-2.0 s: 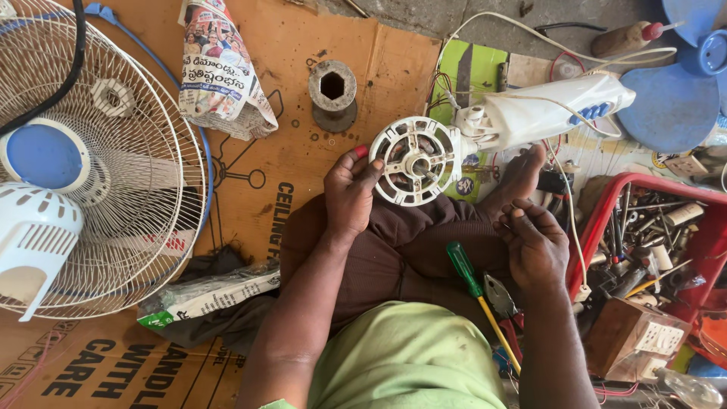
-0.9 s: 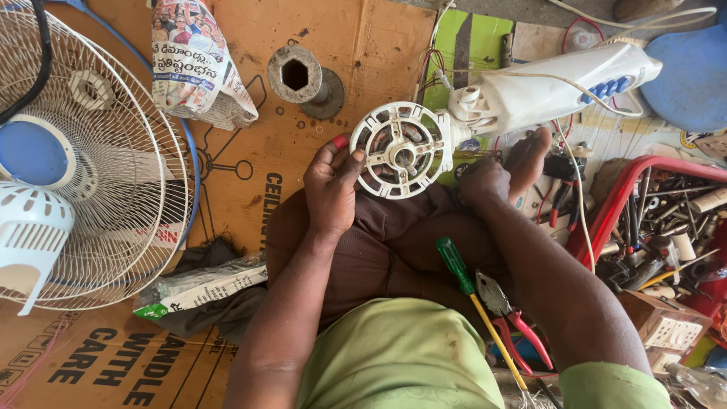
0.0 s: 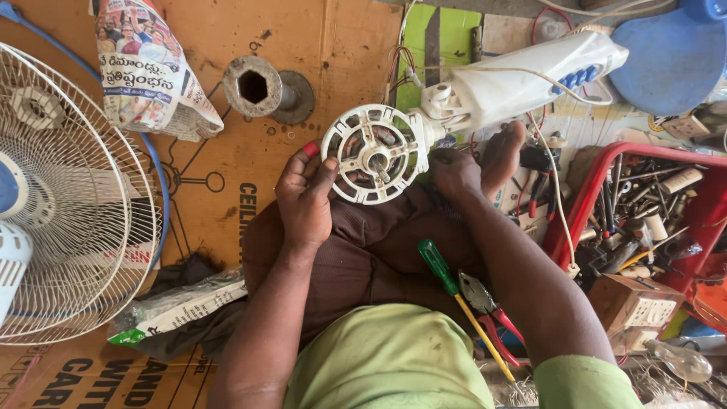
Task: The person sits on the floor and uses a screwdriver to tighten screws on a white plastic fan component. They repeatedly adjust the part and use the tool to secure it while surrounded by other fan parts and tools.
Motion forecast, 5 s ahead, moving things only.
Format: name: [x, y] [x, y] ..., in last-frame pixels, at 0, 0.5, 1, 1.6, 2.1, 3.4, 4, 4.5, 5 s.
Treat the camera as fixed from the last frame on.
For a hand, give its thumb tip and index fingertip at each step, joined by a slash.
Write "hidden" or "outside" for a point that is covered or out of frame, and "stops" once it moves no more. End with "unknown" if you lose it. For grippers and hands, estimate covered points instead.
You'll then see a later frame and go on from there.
white fan motor housing with stand: [375, 156] [371, 131] [353, 93] [307, 85] [256, 87] [168, 114] [136, 108] [127, 114] [91, 114]
small yellow screwdriver: hidden [490, 156] [390, 86] [337, 72] [269, 69] hidden hidden hidden hidden
left hand: [330, 162]/[322, 142] [324, 135]/[321, 116] [304, 95]/[300, 76] [254, 87]/[252, 67] [199, 86]/[202, 67] [111, 118]/[108, 100] [78, 122]/[67, 96] [63, 125]/[46, 97] [19, 127]/[6, 97]
right hand: [429, 157]/[433, 153] [500, 169]/[498, 152] [402, 91]/[402, 85] [334, 74]/[338, 73] [297, 88]/[301, 100] [177, 127]/[198, 122] [152, 112]/[174, 113] [132, 118]/[152, 114] [87, 119]/[106, 118]

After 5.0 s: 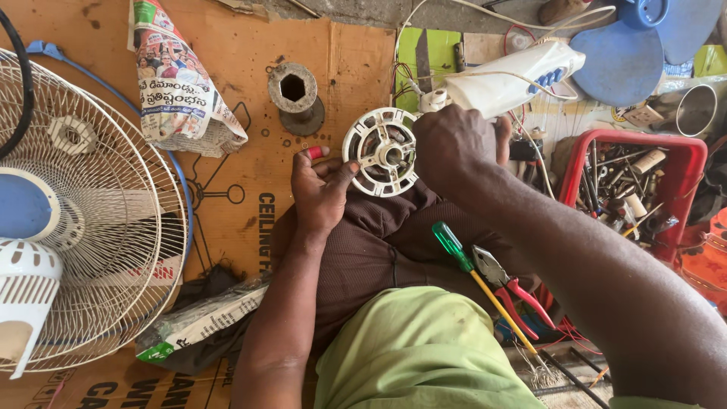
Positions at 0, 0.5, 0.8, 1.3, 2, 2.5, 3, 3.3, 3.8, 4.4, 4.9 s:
white fan motor housing with stand: [386, 152] [370, 156] [358, 162] [338, 167] [259, 160] [214, 153] [189, 216] [222, 211] [200, 231] [170, 232] [158, 297]
small yellow screwdriver: hidden [387, 167] [364, 166] hidden hidden hidden hidden hidden hidden hidden hidden
left hand: [352, 163]/[327, 149] [338, 170]/[314, 156] [333, 174]/[308, 158] [321, 175]/[296, 158] [229, 196]/[204, 175] [180, 204]/[166, 182] [120, 233]/[110, 212] [149, 253]/[133, 226] [139, 254]/[122, 232] [105, 262]/[97, 241] [63, 312]/[95, 282]
right hand: [432, 151]/[430, 151] [394, 178]/[388, 163] [377, 174]/[389, 173] [357, 175]/[362, 165] [254, 199]/[268, 195] [196, 222]/[211, 204] [147, 258]/[165, 234] [175, 264]/[196, 250] [153, 286]/[169, 269] [156, 282]/[180, 277] [119, 316]/[160, 307]

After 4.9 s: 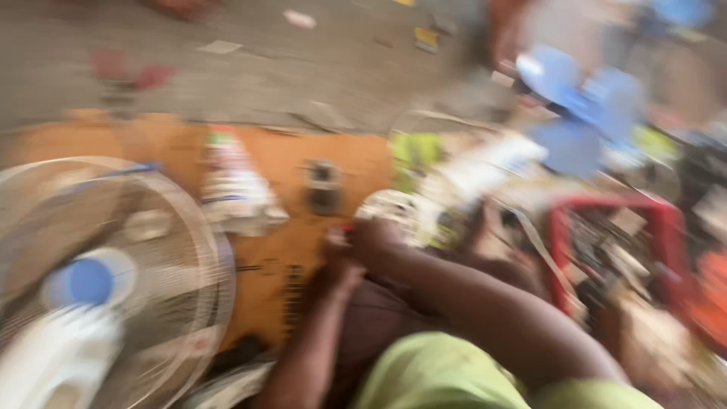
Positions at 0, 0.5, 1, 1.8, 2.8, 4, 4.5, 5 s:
white fan motor housing with stand: [395, 214] [407, 240] [425, 203] [436, 196] [432, 185] [413, 185] [416, 185] [412, 181]
left hand: [363, 218]/[362, 214] [394, 222]/[372, 205] [397, 211]/[374, 199] [407, 203]/[383, 194] [402, 192]/[381, 185] [396, 172]/[377, 167] [394, 171]/[375, 164] [392, 166]/[375, 160]
right hand: [352, 246]/[366, 246] [410, 199]/[410, 194] [493, 224]/[497, 216] [473, 215]/[479, 213] [488, 210]/[484, 192] [415, 166]/[411, 158] [414, 176]/[405, 160] [412, 158]/[407, 146]

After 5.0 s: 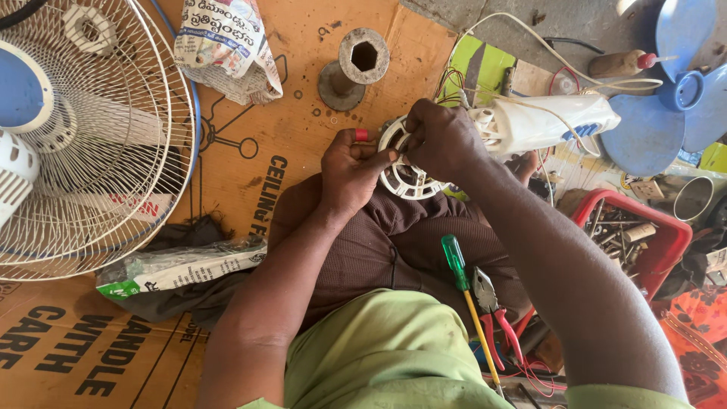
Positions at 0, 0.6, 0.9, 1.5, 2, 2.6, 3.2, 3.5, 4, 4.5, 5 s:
white fan motor housing with stand: [407, 170] [409, 181] [410, 182] [420, 168] stops
long green-handled screwdriver: [469, 300] [469, 300] [469, 300] [463, 317] [614, 295] [631, 234] [607, 221] [603, 219] [599, 217] [590, 225] [539, 292]
left hand: [393, 148]/[379, 132] [398, 155]/[381, 136] [396, 156]/[376, 138] [390, 161]/[371, 143] stops
right hand: [416, 145]/[417, 130] [414, 148]/[412, 138] [412, 141]/[410, 129] [422, 275]/[434, 261] outside outside [689, 274]/outside [680, 274]/outside [673, 272]/outside [671, 282]/outside outside

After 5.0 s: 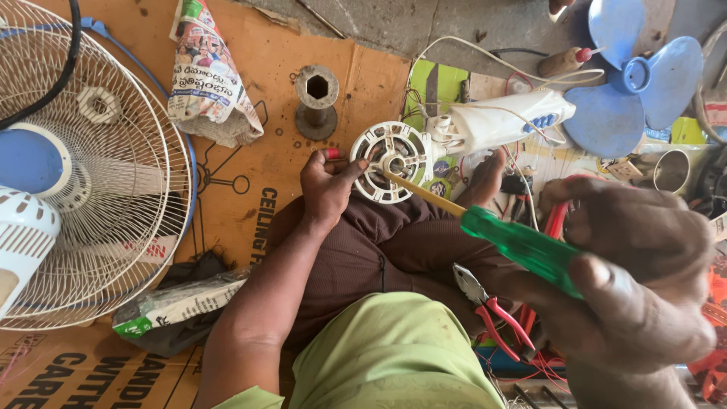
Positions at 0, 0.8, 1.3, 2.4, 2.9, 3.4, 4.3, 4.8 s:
long green-handled screwdriver: [475, 219] [436, 229] [455, 207] [509, 211] [493, 233] [489, 252] [460, 258] [462, 228]
left hand: [362, 162]/[345, 153] [361, 162]/[345, 153] [359, 162]/[345, 154] [370, 174]/[350, 160] [367, 173]/[348, 159] [366, 174]/[347, 160] [357, 176]/[339, 162] [355, 175]/[340, 163]
right hand: [495, 286]/[566, 244] [493, 255]/[521, 239] [468, 262]/[521, 237] [547, 240]/[629, 232] [531, 287]/[580, 269] [502, 333]/[537, 322] [454, 295]/[471, 274] [495, 261]/[498, 253]

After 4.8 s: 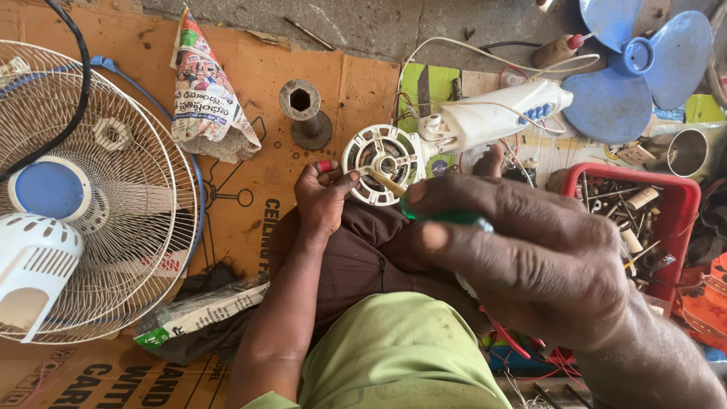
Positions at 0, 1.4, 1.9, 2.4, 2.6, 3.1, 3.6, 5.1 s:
long green-handled screwdriver: [411, 204] hidden [405, 122] [406, 108] [401, 133] [401, 128] [441, 147] [465, 191]
left hand: [353, 174]/[338, 164] [347, 155]/[344, 146] [348, 159]/[342, 148] [349, 160]/[340, 149] [350, 159]/[340, 149] [351, 158]/[340, 149] [352, 160]/[340, 149] [362, 161]/[346, 149]

